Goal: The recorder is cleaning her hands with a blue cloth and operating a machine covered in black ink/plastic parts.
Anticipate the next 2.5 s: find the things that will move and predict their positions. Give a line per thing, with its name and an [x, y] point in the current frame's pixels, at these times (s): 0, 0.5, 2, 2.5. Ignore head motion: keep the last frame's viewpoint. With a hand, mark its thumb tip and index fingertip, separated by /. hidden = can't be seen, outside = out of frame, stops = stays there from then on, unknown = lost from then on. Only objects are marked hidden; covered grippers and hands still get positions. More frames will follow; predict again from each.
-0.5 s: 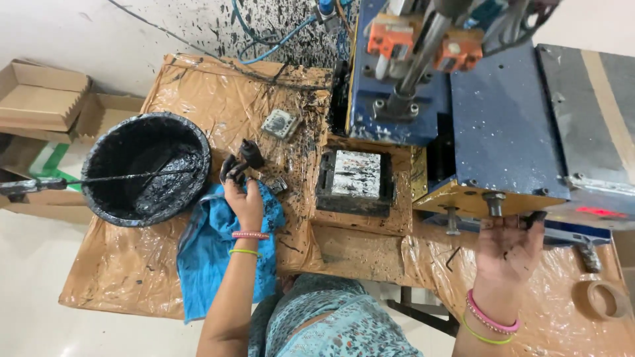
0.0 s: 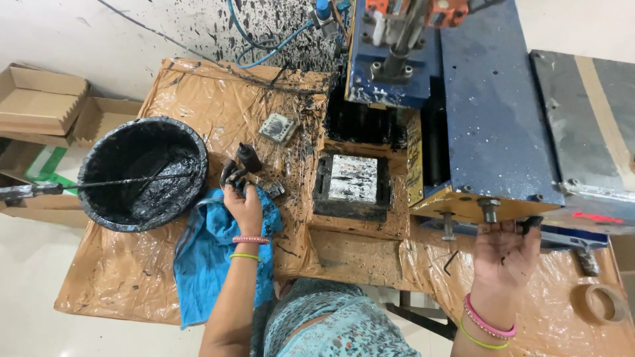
left hand: [249, 184]/[244, 176] [232, 187]/[224, 177] [362, 93]/[359, 93] [363, 97]/[361, 92]
right hand: [540, 229]/[529, 216] [534, 230]/[530, 214] [375, 150]/[394, 131] [368, 150]/[386, 128]

